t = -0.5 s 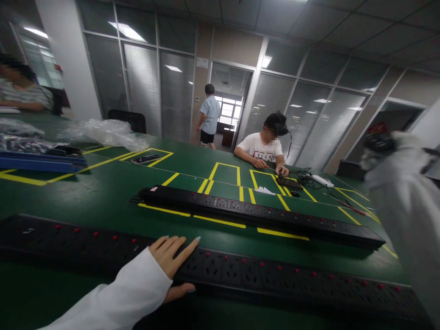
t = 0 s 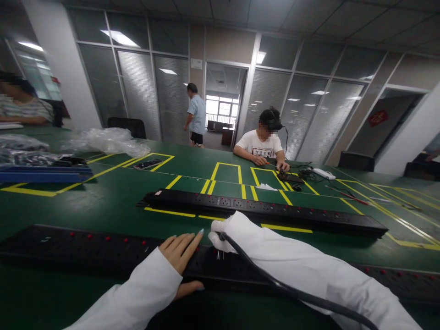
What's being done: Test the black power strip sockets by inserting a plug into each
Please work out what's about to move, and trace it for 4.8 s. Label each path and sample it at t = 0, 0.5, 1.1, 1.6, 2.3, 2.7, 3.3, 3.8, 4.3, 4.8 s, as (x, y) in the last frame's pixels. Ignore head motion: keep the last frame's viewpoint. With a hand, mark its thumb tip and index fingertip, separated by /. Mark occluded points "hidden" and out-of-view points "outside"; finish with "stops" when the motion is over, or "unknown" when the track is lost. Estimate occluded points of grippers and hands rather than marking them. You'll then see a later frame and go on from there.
black plug with cord: (221, 240) (218, 255) (214, 273) (202, 259) (202, 260) (203, 262) stops
long black power strip with red lights: (223, 265) (227, 267) (228, 268) (216, 266) stops
left hand: (194, 277)/(201, 233) (208, 251)/(218, 238) (202, 243)/(206, 244) (197, 256)/(196, 247) (199, 259)/(204, 239) (193, 251)/(205, 239) (202, 267)/(204, 239) (197, 255)/(204, 239) (193, 249)/(205, 238) (199, 260)/(206, 238)

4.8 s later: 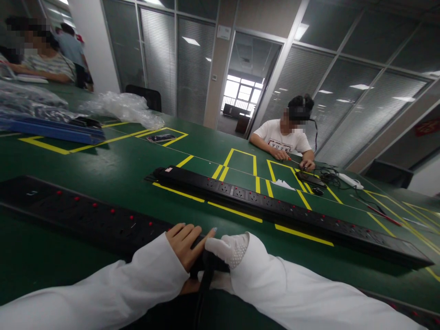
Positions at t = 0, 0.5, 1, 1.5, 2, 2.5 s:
left hand: (205, 253)/(215, 230) (201, 246)/(215, 231) (202, 264)/(213, 232) (205, 266)/(213, 233) (201, 251)/(214, 231) (195, 240)/(217, 230)

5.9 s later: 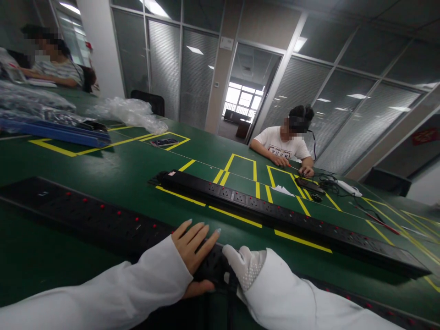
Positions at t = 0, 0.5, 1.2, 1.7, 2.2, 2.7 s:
black plug with cord: (232, 273) (215, 269) stops
right hand: (231, 272)/(226, 247) (216, 267)/(213, 240) (210, 270)/(212, 239) (210, 266)/(215, 240) stops

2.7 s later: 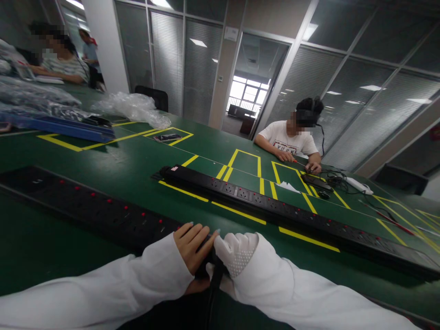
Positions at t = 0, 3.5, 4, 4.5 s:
black plug with cord: (219, 265) hidden (224, 254) (223, 255)

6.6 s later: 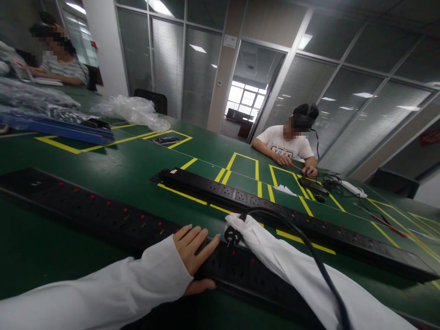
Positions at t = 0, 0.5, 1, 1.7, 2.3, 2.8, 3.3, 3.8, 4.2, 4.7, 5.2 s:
black plug with cord: hidden hidden (242, 257) (239, 282) (215, 273) stops
long black power strip with red lights: (219, 261) (222, 264) (223, 267) (222, 264) (196, 257) stops
left hand: (211, 279)/(219, 237) (211, 277)/(219, 236) (223, 264)/(229, 241) (217, 281)/(236, 240) (203, 270)/(218, 237) (205, 245)/(219, 236) (208, 254)/(219, 237) (205, 278)/(219, 237) stops

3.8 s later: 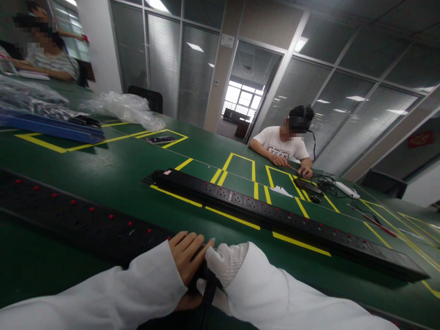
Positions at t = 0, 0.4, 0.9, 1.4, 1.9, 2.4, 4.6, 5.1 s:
left hand: (199, 286)/(214, 242) (200, 286)/(214, 243) (200, 285)/(214, 243) (198, 285)/(214, 243) (198, 282)/(214, 243) (201, 279)/(214, 243) (206, 282)/(213, 243) (207, 280)/(212, 245)

